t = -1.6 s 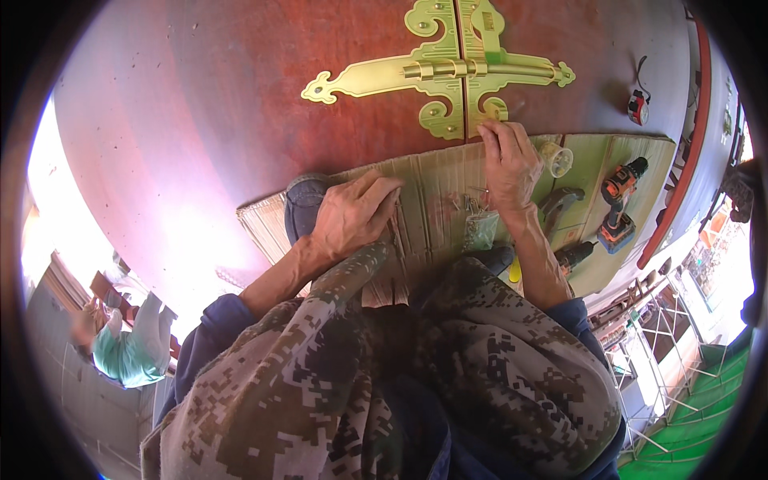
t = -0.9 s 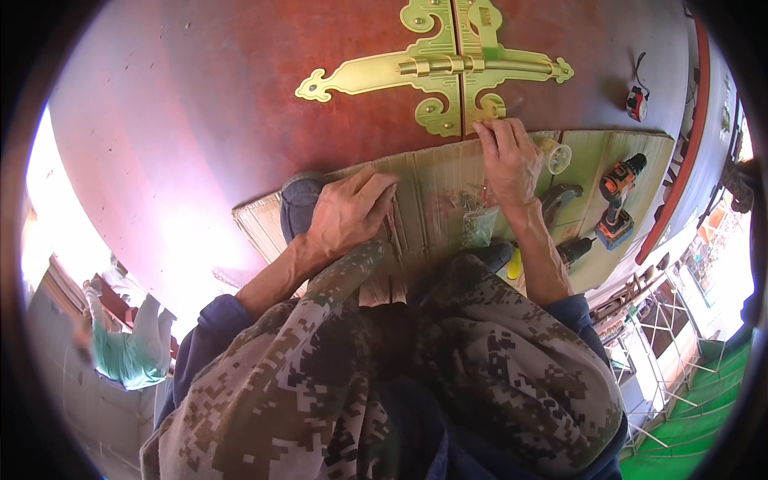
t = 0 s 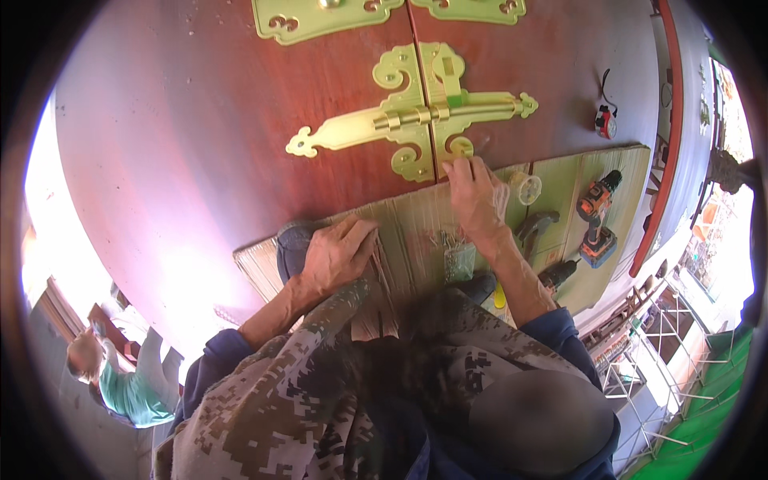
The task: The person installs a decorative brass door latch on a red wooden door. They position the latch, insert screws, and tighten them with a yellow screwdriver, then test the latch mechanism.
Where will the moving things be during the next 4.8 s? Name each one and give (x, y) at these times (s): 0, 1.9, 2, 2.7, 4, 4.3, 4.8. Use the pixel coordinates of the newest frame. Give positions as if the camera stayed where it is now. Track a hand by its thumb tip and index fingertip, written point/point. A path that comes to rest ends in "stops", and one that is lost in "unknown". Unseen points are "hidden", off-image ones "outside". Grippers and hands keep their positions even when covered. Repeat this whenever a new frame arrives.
left hand: (370, 239)/(372, 229) (372, 231)/(373, 222) (373, 233)/(373, 223) (425, 238)/(431, 228) (291, 149)/(292, 137) stops
right hand: (450, 173)/(455, 173) (456, 179)/(461, 175) (459, 180)/(459, 173) (465, 217)/(464, 207) (426, 292)/(422, 287) stops

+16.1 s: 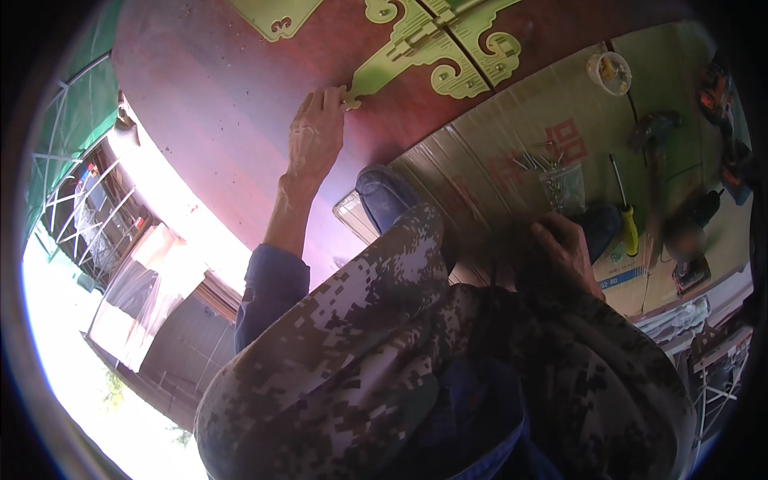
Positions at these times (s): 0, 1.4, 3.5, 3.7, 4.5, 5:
yellow-handled screwdriver: (628, 214) (594, 214) (504, 71) (376, 92) (367, 112) (332, 118)
left hand: (345, 104)/(341, 98) (344, 98)/(336, 98) (358, 93)/(350, 87) (371, 107)/(363, 101) (370, 95)/(384, 81) (369, 96)/(374, 88)
right hand: (537, 228)/(533, 228) (593, 239)/(599, 208) (553, 124)/(541, 59) (395, 121)/(381, 66) (378, 133)/(358, 98) (344, 144)/(317, 112)

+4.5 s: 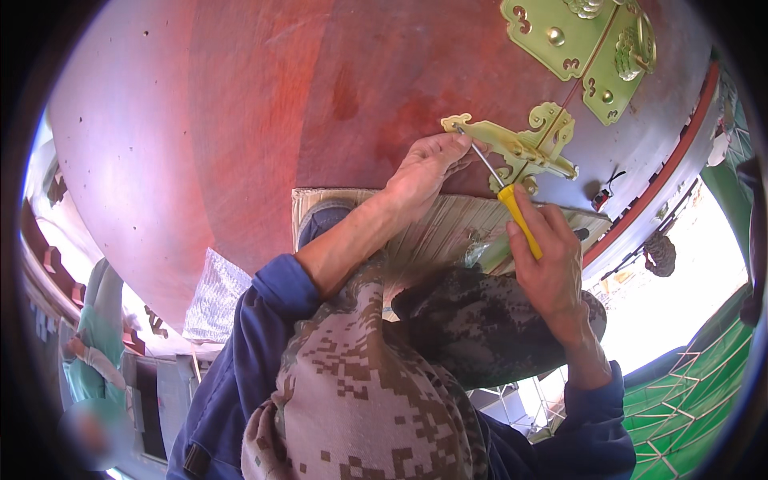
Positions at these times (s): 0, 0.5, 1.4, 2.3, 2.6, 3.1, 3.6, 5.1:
yellow-handled screwdriver: (504, 192) (499, 180) (501, 181) (502, 174) (577, 248) (483, 286) (428, 292) (422, 280)
left hand: (464, 137)/(484, 143) (458, 133)/(477, 140) (461, 134)/(477, 141) (454, 131)/(471, 142) (444, 122)/(448, 113) (430, 104)/(430, 99) (420, 97)/(418, 95) (475, 183)/(498, 187)
right hand: (516, 227)/(517, 187) (519, 233)/(513, 178) (513, 209)/(513, 184) (513, 197)/(508, 166) (583, 284)/(589, 247) (490, 305)/(489, 282) (443, 303)/(428, 283) (435, 294)/(423, 273)

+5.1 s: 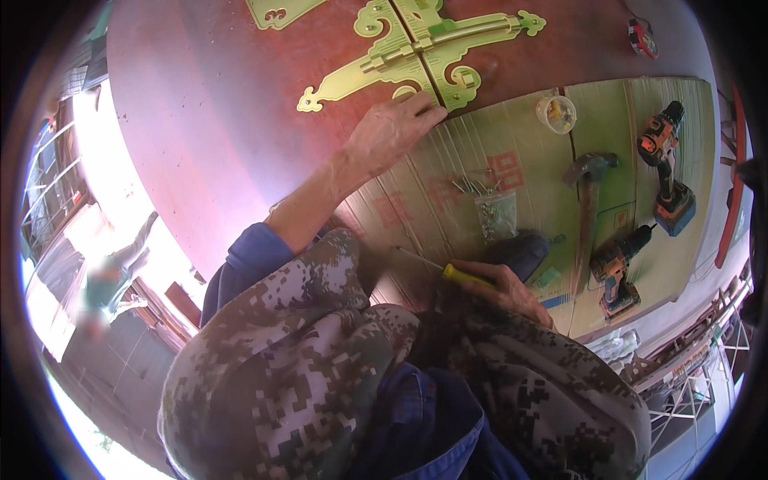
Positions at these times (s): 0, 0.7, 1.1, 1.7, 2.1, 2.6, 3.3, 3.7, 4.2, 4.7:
left hand: (420, 128)/(446, 113) (302, 101)/(300, 96) (308, 107)/(310, 99) (313, 106)/(311, 100) (318, 104)/(310, 99) (337, 100)/(327, 93) (338, 95)/(324, 95) (324, 98)/(312, 99) (308, 106)/(308, 98) (305, 105)/(310, 96)
right hand: (466, 286)/(457, 264) (468, 283)/(461, 262) (467, 283)/(460, 263) (467, 284)/(461, 263) (472, 279)/(467, 258) (475, 281)/(470, 252) (486, 273)/(483, 248) (471, 279)/(467, 257) (470, 281)/(463, 260) (470, 281)/(461, 258)

